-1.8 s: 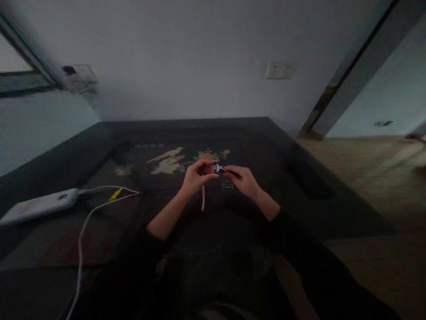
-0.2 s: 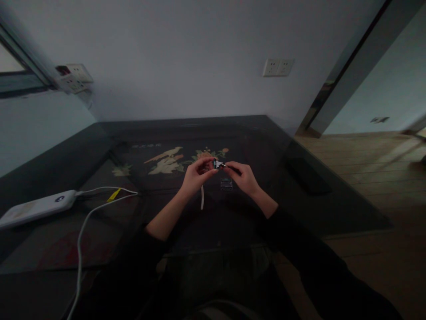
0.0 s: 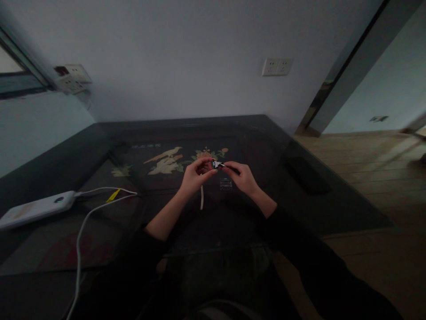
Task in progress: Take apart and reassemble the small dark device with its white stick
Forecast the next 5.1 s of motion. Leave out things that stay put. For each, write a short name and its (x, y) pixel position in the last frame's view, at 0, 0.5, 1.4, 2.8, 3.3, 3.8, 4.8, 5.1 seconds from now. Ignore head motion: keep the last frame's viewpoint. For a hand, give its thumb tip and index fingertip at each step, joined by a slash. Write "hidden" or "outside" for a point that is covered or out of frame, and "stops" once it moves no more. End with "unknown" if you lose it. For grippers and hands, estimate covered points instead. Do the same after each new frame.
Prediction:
black and silver razor: (224, 166) (224, 166) (223, 166) (222, 177) (220, 176) (224, 172) (215, 176) (214, 180)
left hand: (217, 172)/(214, 161) (217, 171)/(214, 160) (219, 171)/(212, 165) (212, 168)/(212, 167) (211, 167)/(210, 166) (220, 173)/(217, 175) (216, 180)/(214, 174) (213, 184)/(215, 180)
right hand: (222, 169)/(218, 168) (222, 168)/(219, 168) (221, 168)/(220, 169) (216, 174)/(215, 174) (216, 177)/(215, 174) (219, 169)/(220, 168) (222, 172)/(222, 174) (226, 176)/(227, 174)

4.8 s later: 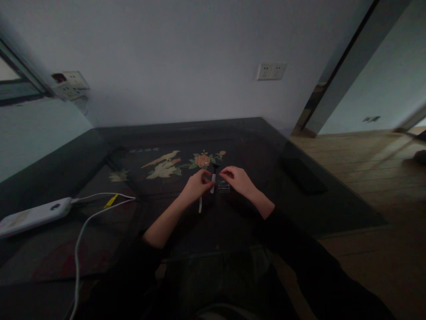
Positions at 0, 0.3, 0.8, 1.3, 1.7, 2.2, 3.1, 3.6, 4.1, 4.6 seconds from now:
black and silver razor: (214, 179) (212, 183) (213, 186) (213, 187) (212, 192) stops
left hand: (215, 183)/(213, 177) (212, 187)/(213, 183) (212, 190)/(213, 187) (212, 187)/(213, 186) (215, 180)/(215, 173) (217, 189)/(217, 176) (215, 181)/(217, 176) (214, 182)/(216, 180) stops
right hand: (221, 175)/(220, 176) (225, 178)/(225, 177) (227, 191)/(227, 181) (227, 192)/(227, 183) (221, 189)/(222, 178) (224, 188)/(222, 176) (221, 188)/(220, 176) (220, 192)/(218, 180) stops

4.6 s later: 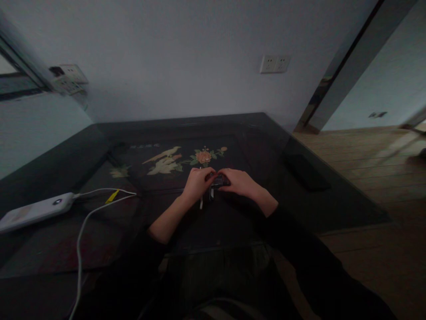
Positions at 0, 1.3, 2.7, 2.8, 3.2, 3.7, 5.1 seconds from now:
small clear plastic blade case: (219, 180) (220, 179) (220, 177) (220, 177) (219, 175) (218, 174) (217, 171)
left hand: (216, 176)/(216, 177) (215, 176)/(216, 176) (215, 178)/(213, 178) (215, 177)/(213, 177) (215, 175)/(212, 171) (217, 174)/(215, 168) (214, 173)/(214, 166)
right hand: (220, 189)/(218, 177) (220, 187)/(219, 174) (219, 186)/(217, 172) (218, 185)/(217, 172) (218, 183)/(217, 169) (217, 182)/(216, 168) (217, 180)/(215, 164)

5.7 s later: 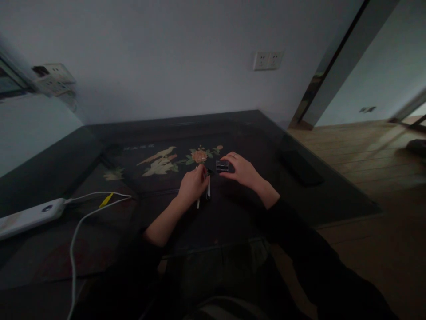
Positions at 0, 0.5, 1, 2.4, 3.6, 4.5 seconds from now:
black and silver razor: (209, 183) (210, 183) (235, 180) (241, 177) stops
small clear plastic blade case: (222, 166) (254, 172) stops
curved white stick: (198, 201) (198, 201) (198, 201) (198, 187) (231, 180) (231, 180)
left hand: (208, 177)/(207, 174) (210, 183)/(210, 178) (237, 179)/(237, 173) (199, 183)/(194, 189) (230, 176)/(225, 177) (218, 159)/(221, 166)
right hand: (221, 173)/(220, 162) (252, 178)/(250, 170) (254, 180)/(249, 171) (250, 172)/(249, 169) (251, 169)/(251, 168) (263, 151)/(263, 162)

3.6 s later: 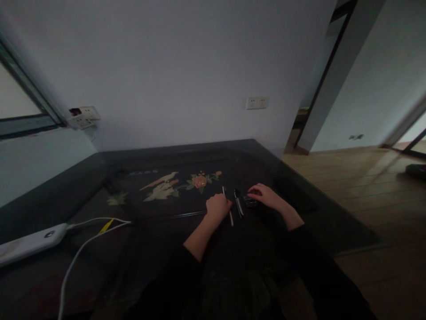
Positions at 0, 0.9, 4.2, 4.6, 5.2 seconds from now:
left hand: (228, 201)/(223, 202) (216, 185)/(219, 192) (214, 209)/(219, 216) unknown
right hand: (248, 195)/(248, 194) (256, 178)/(258, 188) unknown

